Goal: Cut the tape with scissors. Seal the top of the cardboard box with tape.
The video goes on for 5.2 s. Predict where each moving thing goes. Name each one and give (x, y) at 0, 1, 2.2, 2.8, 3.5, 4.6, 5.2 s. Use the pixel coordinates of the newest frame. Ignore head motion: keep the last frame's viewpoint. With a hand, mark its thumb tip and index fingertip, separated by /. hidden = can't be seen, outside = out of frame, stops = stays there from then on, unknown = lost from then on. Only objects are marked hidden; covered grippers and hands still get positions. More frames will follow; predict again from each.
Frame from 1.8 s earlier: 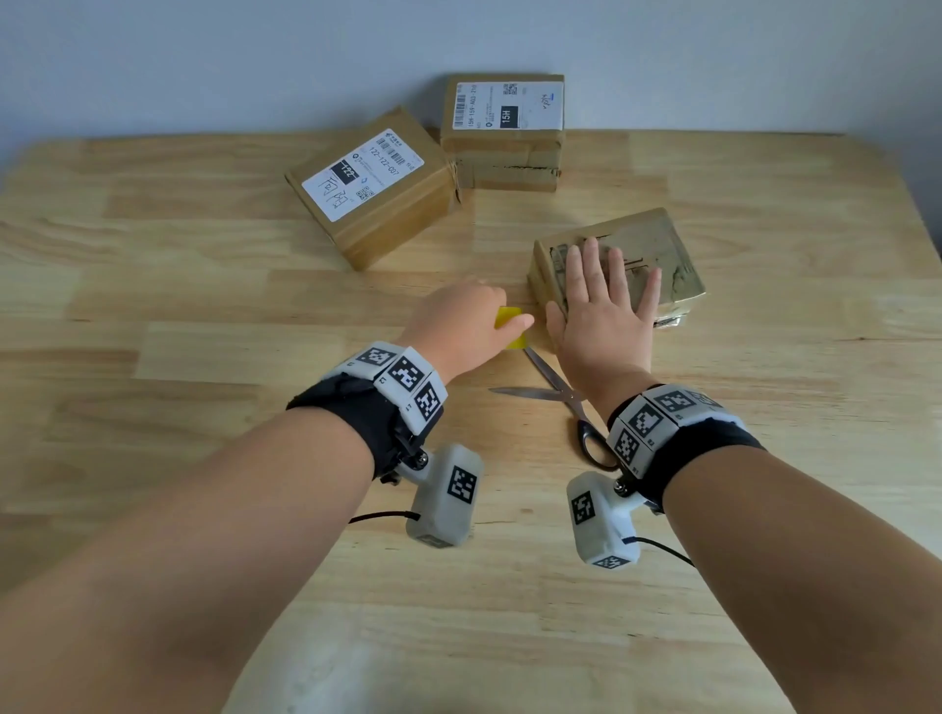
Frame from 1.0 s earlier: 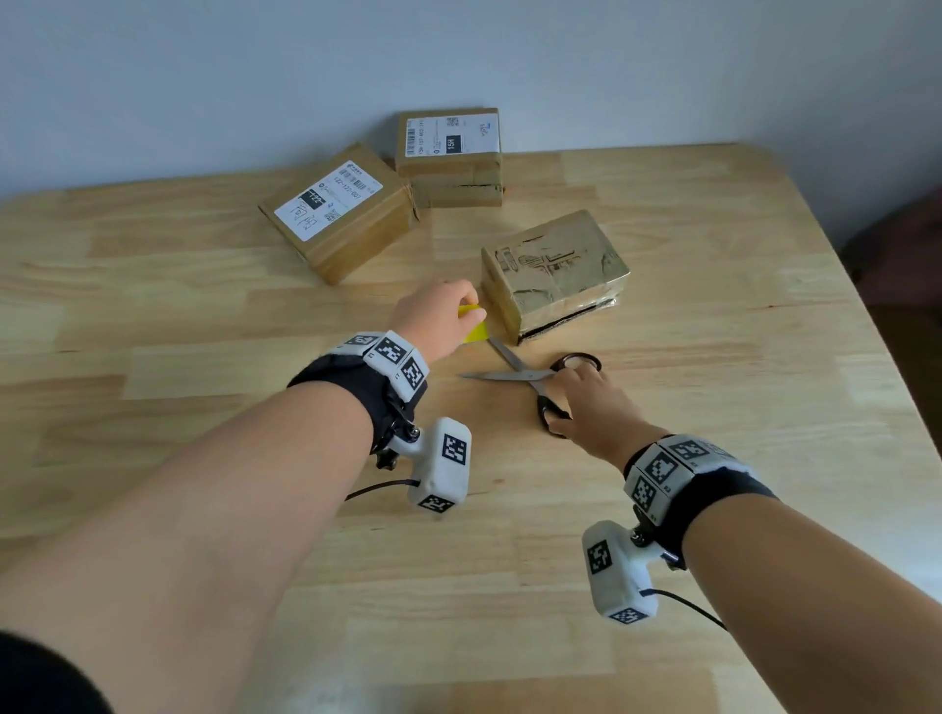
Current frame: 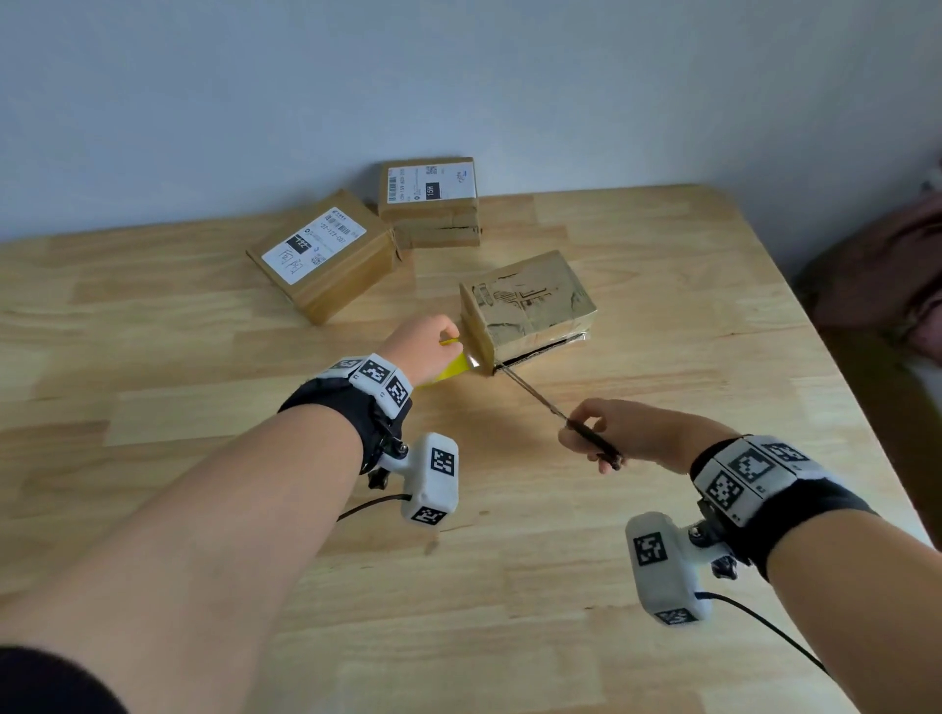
black-handled scissors: (559, 414) (506, 399) (508, 420) stops
yellow tape roll: (453, 364) (438, 382) (443, 372) (414, 366) (399, 363) (403, 498) (304, 573)
left hand: (457, 342)/(455, 334) (464, 356)/(461, 361) (468, 347)/(453, 359) (445, 336)/(435, 348) (434, 330)/(432, 344) (464, 343)/(461, 341) (437, 341)/(437, 340)
right hand: (553, 439)/(564, 437) (495, 422)/(507, 423) (504, 460)/(531, 432) (498, 337)/(512, 318) (481, 353)/(506, 283) (478, 317)/(498, 332) (476, 323)/(509, 265)

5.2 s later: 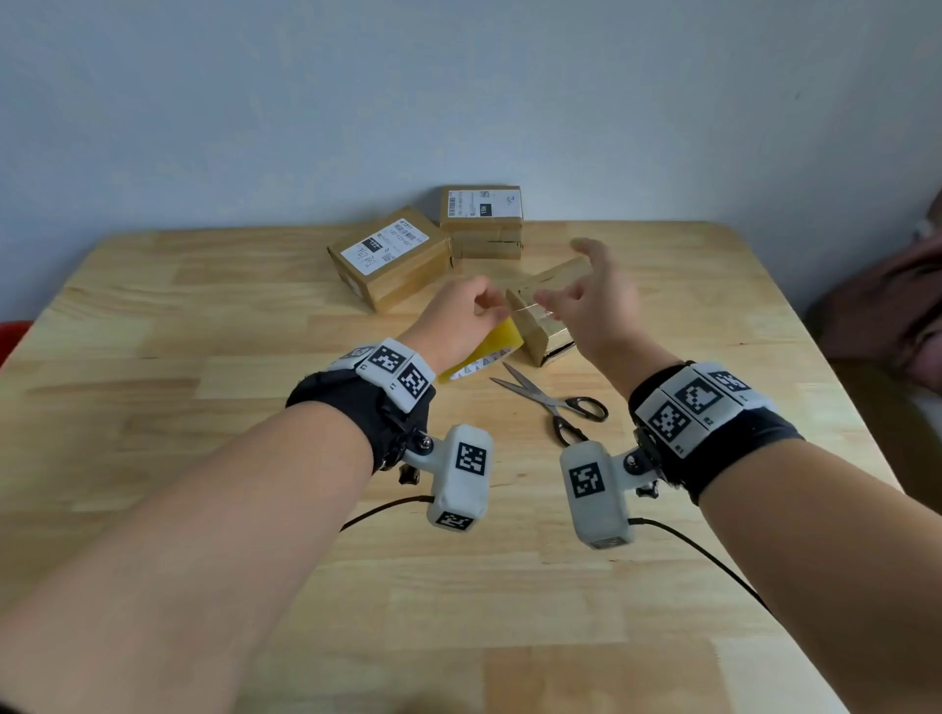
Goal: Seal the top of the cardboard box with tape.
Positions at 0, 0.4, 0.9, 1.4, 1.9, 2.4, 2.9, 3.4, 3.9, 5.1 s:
small taped cardboard box: (542, 312) (542, 312) (542, 312) (542, 312) (542, 312) (570, 296) (576, 294) (573, 307) (565, 309) (557, 316)
yellow tape roll: (483, 350) (497, 368) (493, 341) (414, 374) (447, 362) (527, 307) (527, 307) (527, 307) (527, 307) (444, 380)
left hand: (506, 302)/(505, 303) (508, 322)/(497, 330) (499, 325)/(487, 325) (473, 391)/(462, 364) (501, 385)/(467, 367) (570, 359)/(524, 292) (563, 295)/(519, 282) (562, 300)/(518, 284) (544, 281)/(521, 262) (474, 402)/(474, 401)
right hand: (536, 291)/(564, 249) (534, 321)/(526, 316) (525, 323)/(524, 329) (491, 396)/(492, 401) (563, 362)/(559, 360) (611, 336)/(623, 299) (604, 270)/(619, 268) (592, 287)/(612, 299) (588, 289)/(610, 298) (570, 364)/(569, 343)

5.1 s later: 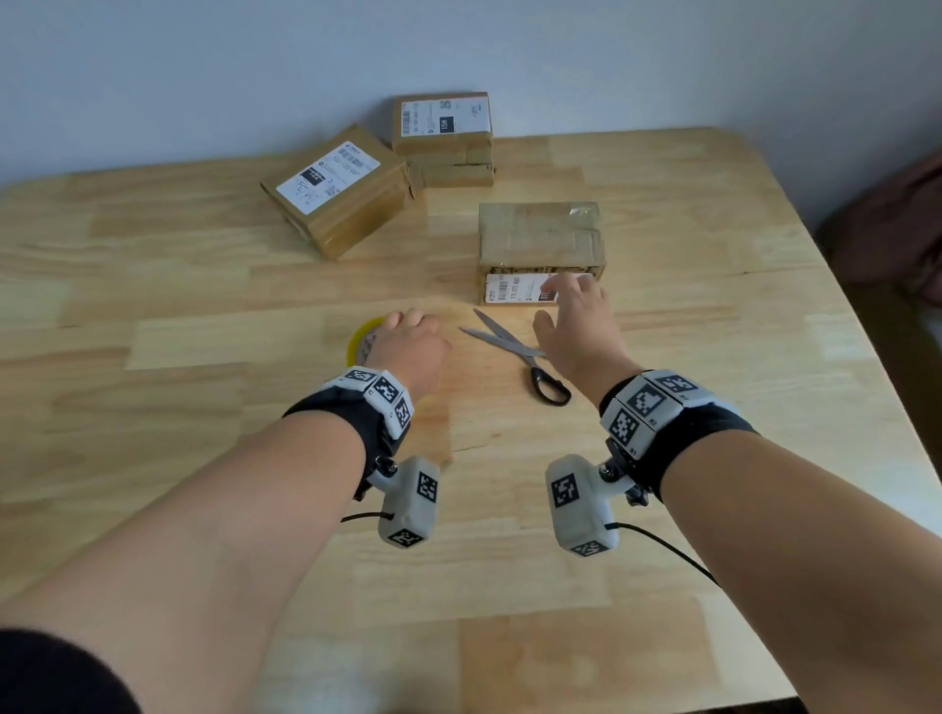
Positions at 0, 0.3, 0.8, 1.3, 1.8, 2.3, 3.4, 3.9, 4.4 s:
small taped cardboard box: (539, 250) (539, 250) (539, 250) (539, 250) (539, 250) (539, 250) (523, 235) (527, 237) (539, 249)
yellow tape roll: (369, 346) (429, 322) (600, 160) (683, 115) (556, 69) (536, 103) (547, 104) (551, 91) (573, 65)
left hand: (439, 358)/(440, 357) (411, 265)/(404, 273) (498, 202)/(493, 208) (476, 147)/(470, 154) (432, 217)/(434, 225) (443, 234)/(439, 234) (472, 200)/(483, 207) (492, 178)/(489, 218) (501, 212)/(506, 202)
right hand: (545, 309)/(545, 284) (483, 294)/(490, 292) (518, 225)/(542, 224) (558, 160)/(597, 207) (508, 169)/(566, 166) (519, 190)/(552, 181) (528, 183)/(550, 182) (532, 172)/(551, 182) (524, 157)/(569, 168)

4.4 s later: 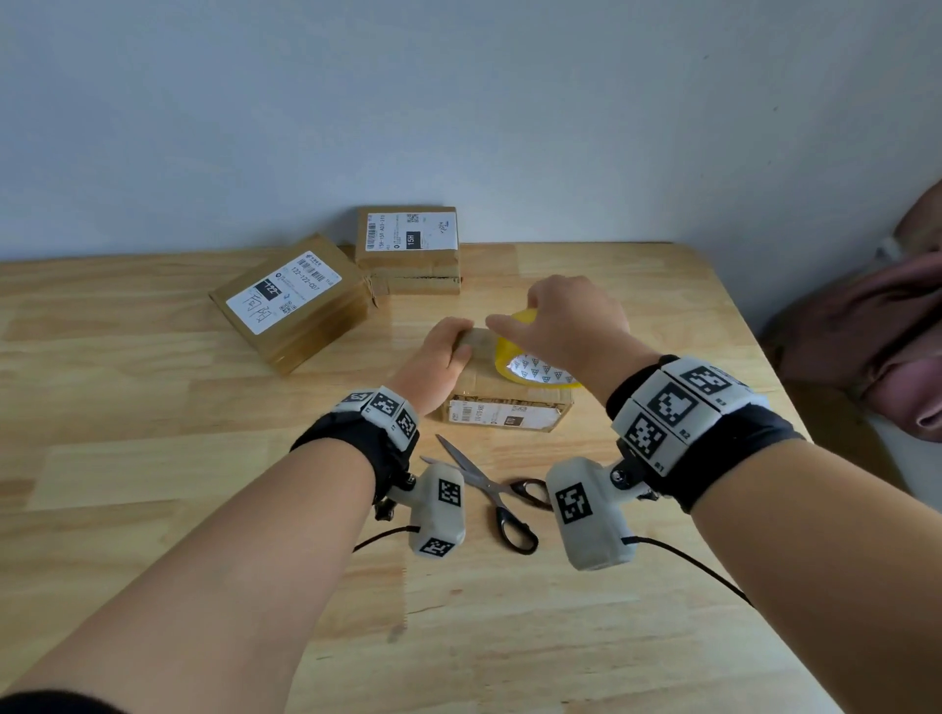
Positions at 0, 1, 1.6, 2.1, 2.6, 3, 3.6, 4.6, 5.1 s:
small taped cardboard box: (505, 389) (527, 385) (531, 375) (528, 373) (521, 369) (536, 373) (510, 369) (514, 372) (532, 368)
yellow tape roll: (537, 358) (621, 339) (634, 387) (624, 404) (615, 404) (612, 337) (597, 350) (632, 382) (615, 394)
left hand: (465, 344)/(471, 330) (536, 407)/(507, 322) (531, 403)/(510, 312) (538, 402)/(511, 312) (570, 414)/(563, 325) (565, 395)/(515, 308) (509, 393)/(487, 304) (501, 400)/(489, 317) (560, 406)/(532, 307)
right hand: (489, 312)/(535, 321) (554, 323)/(565, 333) (568, 337)/(635, 352) (563, 355)/(626, 374) (563, 359)/(616, 380) (581, 291)/(613, 314) (521, 303)/(576, 301) (550, 334)/(630, 344) (541, 347)/(616, 365)

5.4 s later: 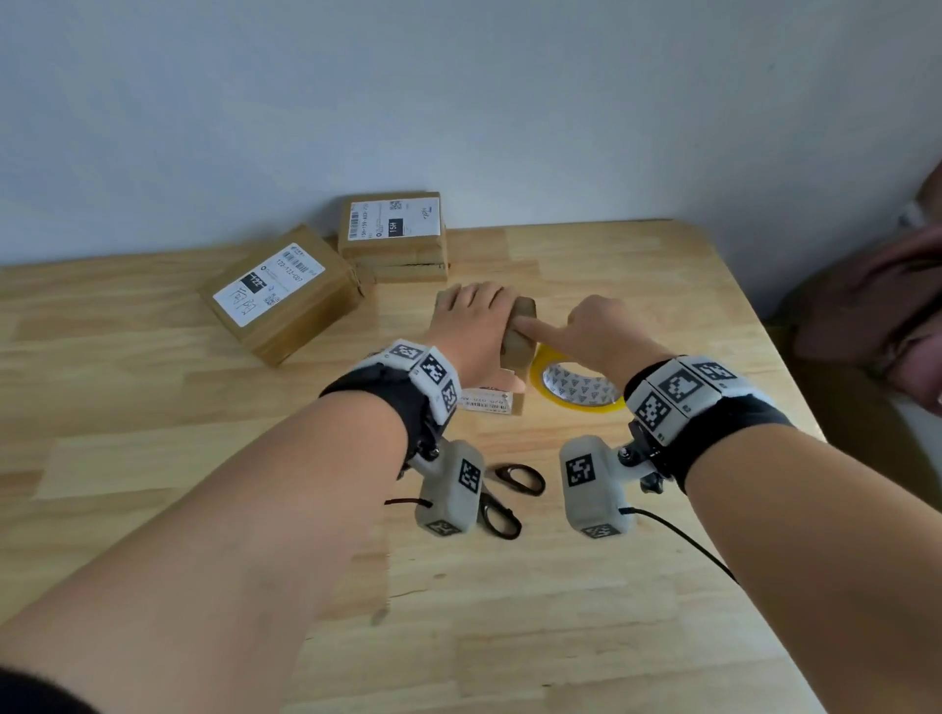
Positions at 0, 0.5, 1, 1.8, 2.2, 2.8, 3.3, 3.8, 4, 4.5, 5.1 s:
small taped cardboard box: (506, 353) (467, 372) (460, 357) (447, 358) (452, 357) (464, 352) (475, 348) (474, 346) (429, 341) (429, 341) (472, 352)
yellow tape roll: (577, 380) (510, 331) (544, 337) (525, 324) (530, 329) (535, 329) (565, 339) (566, 353) (563, 354) (547, 364) (515, 294)
left hand: (529, 382)/(517, 286) (470, 385)/(436, 291) (443, 384)/(432, 295) (425, 394)/(398, 302) (440, 382)/(403, 286) (485, 384)/(438, 281) (492, 380)/(457, 282) (494, 382)/(455, 285) (534, 385)/(489, 286) (482, 387)/(441, 282) (482, 373)/(439, 291)
right hand: (516, 319)/(581, 347) (466, 275)/(501, 284) (479, 285)/(536, 293) (461, 305)/(522, 291) (485, 308)/(520, 298) (488, 307)/(526, 300) (491, 321)/(561, 313) (489, 330)/(561, 327) (494, 328)/(560, 330) (480, 333)/(548, 344) (481, 255)/(518, 273)

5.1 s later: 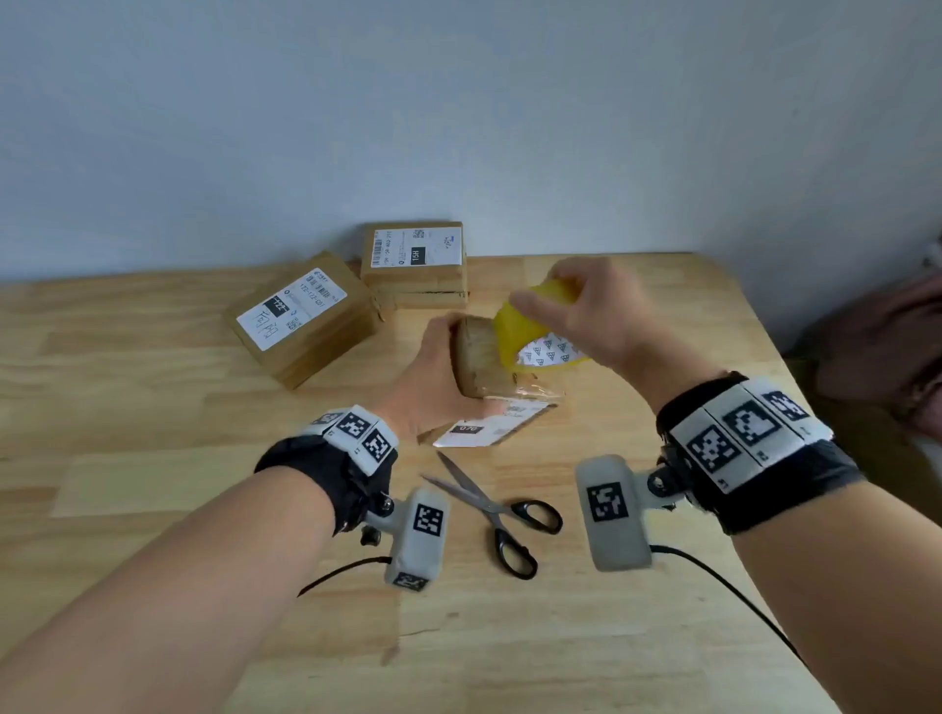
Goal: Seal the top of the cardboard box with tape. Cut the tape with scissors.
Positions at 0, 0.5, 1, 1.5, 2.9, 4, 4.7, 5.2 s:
small taped cardboard box: (493, 386) (464, 401) (470, 380) (469, 379) (478, 355) (477, 345) (487, 345) (490, 354)
black-handled scissors: (490, 508) (490, 508) (490, 508) (490, 508) (490, 508) (490, 508) (554, 505) (517, 331)
yellow tape roll: (542, 333) (461, 348) (558, 376) (549, 391) (524, 417) (501, 428) (483, 433) (448, 409)
left hand: (504, 408)/(462, 323) (460, 415)/(442, 328) (462, 403)/(445, 312) (451, 404)/(444, 314) (487, 346)/(481, 303) (477, 375)/(474, 329) (495, 384)/(468, 346) (457, 367)/(467, 328)
right hand: (510, 294)/(545, 312) (408, 289)/(461, 315) (504, 310)/(554, 344) (504, 328)/(552, 360) (500, 360)/(524, 392) (560, 410)/(550, 419) (574, 505)/(565, 479) (511, 357)/(532, 327)

